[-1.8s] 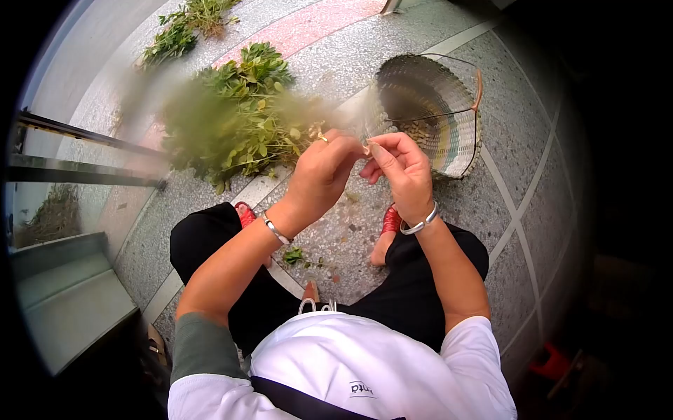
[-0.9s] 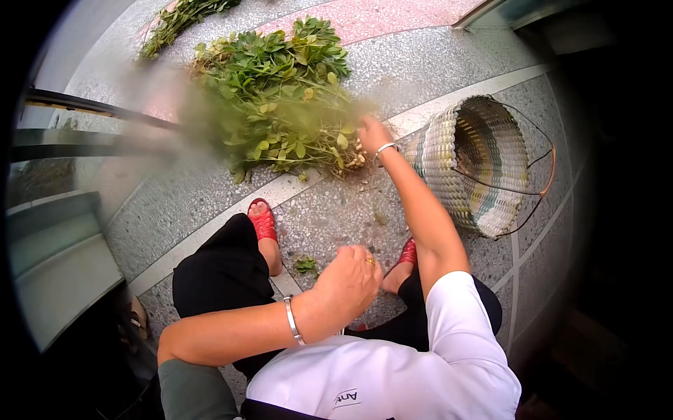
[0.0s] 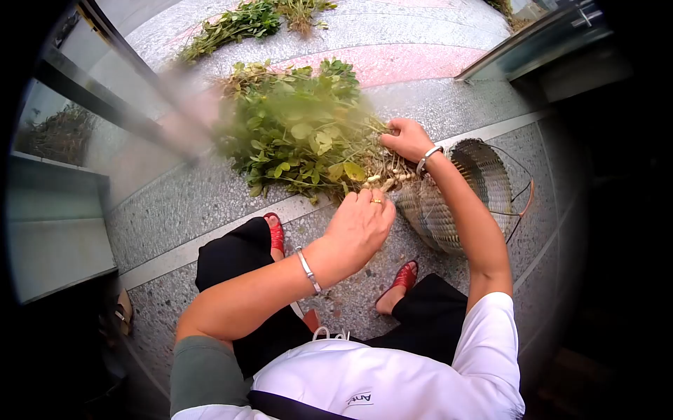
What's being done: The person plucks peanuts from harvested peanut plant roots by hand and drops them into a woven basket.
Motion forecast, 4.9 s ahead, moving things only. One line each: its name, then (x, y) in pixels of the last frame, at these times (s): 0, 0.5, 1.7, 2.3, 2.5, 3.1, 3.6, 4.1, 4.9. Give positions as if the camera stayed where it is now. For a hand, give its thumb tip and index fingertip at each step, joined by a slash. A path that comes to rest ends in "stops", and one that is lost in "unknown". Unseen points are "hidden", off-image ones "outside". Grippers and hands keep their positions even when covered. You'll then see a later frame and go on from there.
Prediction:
uprooted peanut plant: (347, 145) (411, 233) (393, 188) (378, 166) (381, 159) (411, 198) (408, 195) (395, 186) (396, 189)
handful of peanut pods: hidden hidden hidden (468, 259) (497, 236) hidden hidden hidden hidden
left hand: (370, 227)/(384, 204) (397, 252)/(441, 193) (421, 207)/(418, 181) (394, 173)/(389, 166) (391, 161)/(384, 168) (414, 211)/(413, 213) (412, 203)/(411, 209) (398, 196)/(396, 185) (392, 190)/(399, 178)
right hand: (383, 138)/(389, 137) (438, 210)/(433, 214) (445, 225)/(471, 210) (466, 262)/(473, 255) (507, 234)/(498, 228) (466, 212)/(472, 204) (464, 220)/(464, 209) (465, 220)/(466, 216) (457, 244)/(458, 245)

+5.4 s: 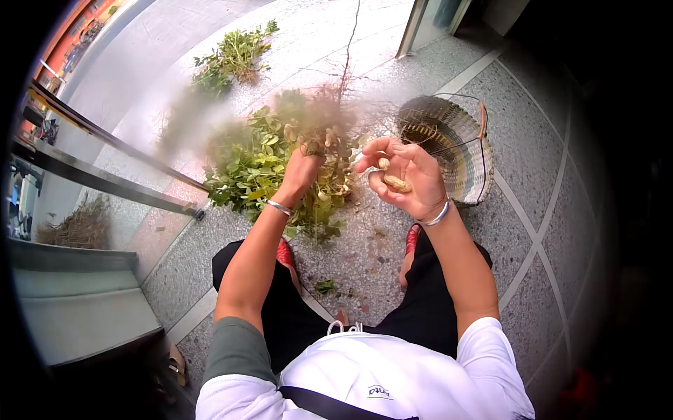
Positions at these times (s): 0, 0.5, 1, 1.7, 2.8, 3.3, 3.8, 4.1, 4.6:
uprooted peanut plant: (318, 149) (337, 159) (339, 160) (333, 157) (315, 145) (335, 153) (334, 154) (302, 149) (306, 148)
left hand: (320, 157)/(321, 159) (340, 163)/(340, 166) (345, 164)/(346, 168) (342, 160)/(343, 166) (314, 153)/(312, 160) (338, 155)/(346, 154) (334, 152)/(339, 155) (303, 149)/(307, 153) (304, 147)/(312, 149)
right hand: (389, 145)/(376, 152) (360, 158)/(373, 149) (358, 155)/(371, 156) (371, 148)/(365, 146) (393, 144)/(379, 154) (343, 161)/(345, 153) (341, 171)/(344, 179) (372, 167)/(369, 183) (452, 158)/(454, 162)

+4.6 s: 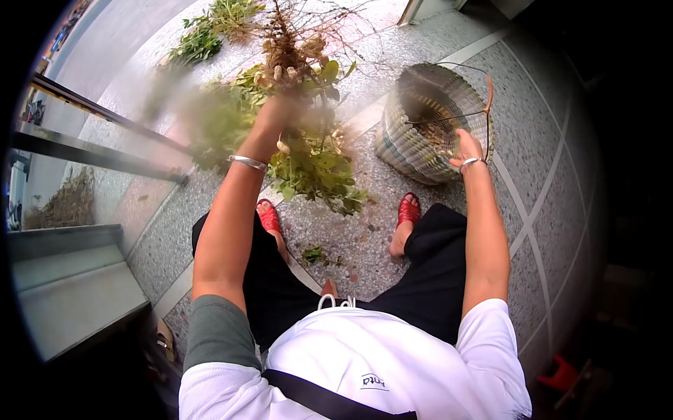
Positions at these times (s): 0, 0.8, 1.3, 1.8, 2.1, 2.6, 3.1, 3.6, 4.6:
uprooted peanut plant: (300, 105) (328, 111) (333, 111) (303, 106) (316, 118) (324, 127) (323, 123) (280, 108) (282, 108)
left hand: (298, 103)/(306, 106) (326, 110)/(335, 112) (328, 121)/(341, 118) (298, 105)/(304, 112) (314, 123)/(318, 131) (318, 153)/(325, 148) (326, 130)/(328, 119) (284, 110)/(288, 100) (283, 120)/(293, 108)
right hand: (456, 128)/(456, 132) (335, 145)/(332, 135) (349, 150)/(337, 133) (371, 141)/(358, 138) (395, 104)/(390, 100) (371, 109)/(384, 93) (374, 143)/(385, 134) (375, 150)/(376, 165) (474, 106)/(468, 106)

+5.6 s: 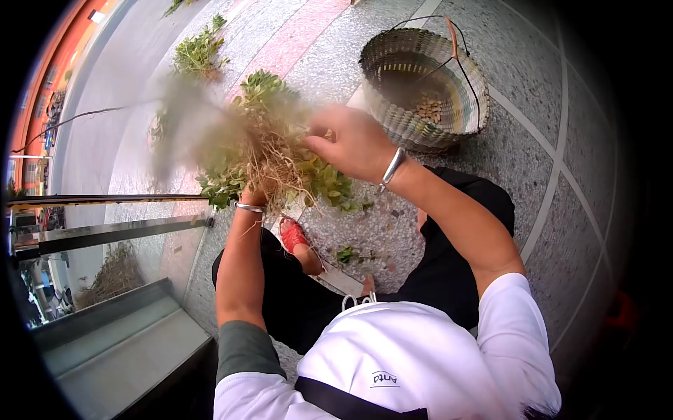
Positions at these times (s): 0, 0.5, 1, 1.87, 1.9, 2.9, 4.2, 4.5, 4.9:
uprooted peanut plant: (268, 152) (257, 149) (266, 155) (270, 154) (270, 154) (284, 141) (285, 143) (294, 142) (278, 139)
left hand: (280, 155)/(287, 157) (264, 156)/(270, 154) (273, 159)/(278, 155) (279, 164)/(283, 154) (280, 164)/(284, 154) (284, 150)/(290, 148) (295, 151)/(303, 145) (306, 149)/(313, 145) (291, 137)/(291, 134)
right hand: (308, 144)/(313, 133) (352, 99)/(342, 118) (317, 125)/(324, 131) (322, 139)/(312, 125) (322, 138)/(314, 125) (321, 122)/(331, 115) (344, 73)/(334, 88) (306, 120)/(315, 122) (335, 121)/(342, 146)

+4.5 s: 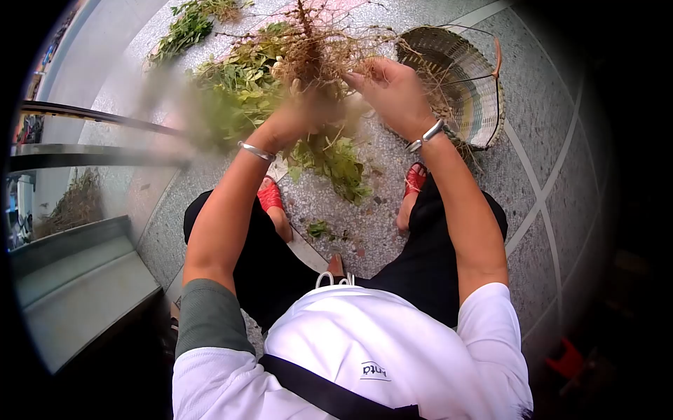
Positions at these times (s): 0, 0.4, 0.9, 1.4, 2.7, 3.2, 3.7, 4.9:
uprooted peanut plant: (319, 97) (299, 89) (282, 93) (293, 97) (278, 90) (282, 95) (300, 91) (305, 84)
handful of peanut pods: hidden hidden hidden hidden (343, 108) (330, 115) hidden hidden
left hand: (332, 108)/(336, 107) (315, 91)/(314, 88) (276, 59)/(291, 68) (299, 67)/(311, 77) (270, 86)/(281, 83) (286, 95)/(290, 83) (312, 81)/(315, 84) (315, 72)/(321, 82)
right hand: (352, 77)/(357, 83) (395, 88)/(390, 115) (468, 100)/(461, 101) (348, 95)/(346, 93) (347, 98)/(333, 104) (327, 118)/(323, 117) (359, 83)/(363, 82) (309, 118)/(324, 125)

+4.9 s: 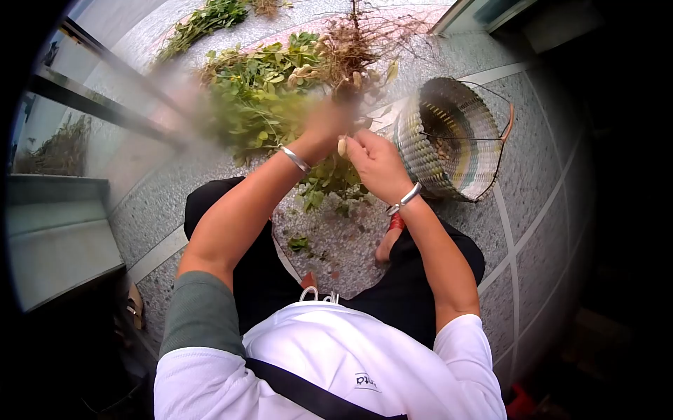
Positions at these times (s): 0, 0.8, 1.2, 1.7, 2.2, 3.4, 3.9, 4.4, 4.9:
uprooted peanut plant: (342, 105) (334, 107) (348, 111) (315, 103) (346, 107) (399, 139) stops
handful of peanut pods: hidden (408, 135) (430, 146) (448, 157) hidden hidden hidden hidden hidden
left hand: (356, 97)/(356, 107) (345, 84)/(346, 95) (360, 102)/(361, 108) (326, 76)/(327, 87) (366, 115)/(360, 108) (387, 155)/(379, 134) (382, 155)/(381, 152) (376, 135)/(375, 129) (385, 145)/(375, 140)
right hand: (346, 140)/(355, 151) (406, 111)/(398, 104) (380, 112)/(379, 115) (452, 144)/(445, 142) (428, 138)/(430, 127) (421, 125)/(417, 113) (433, 116)/(431, 111) (443, 112)/(440, 109) (415, 126)/(418, 119)

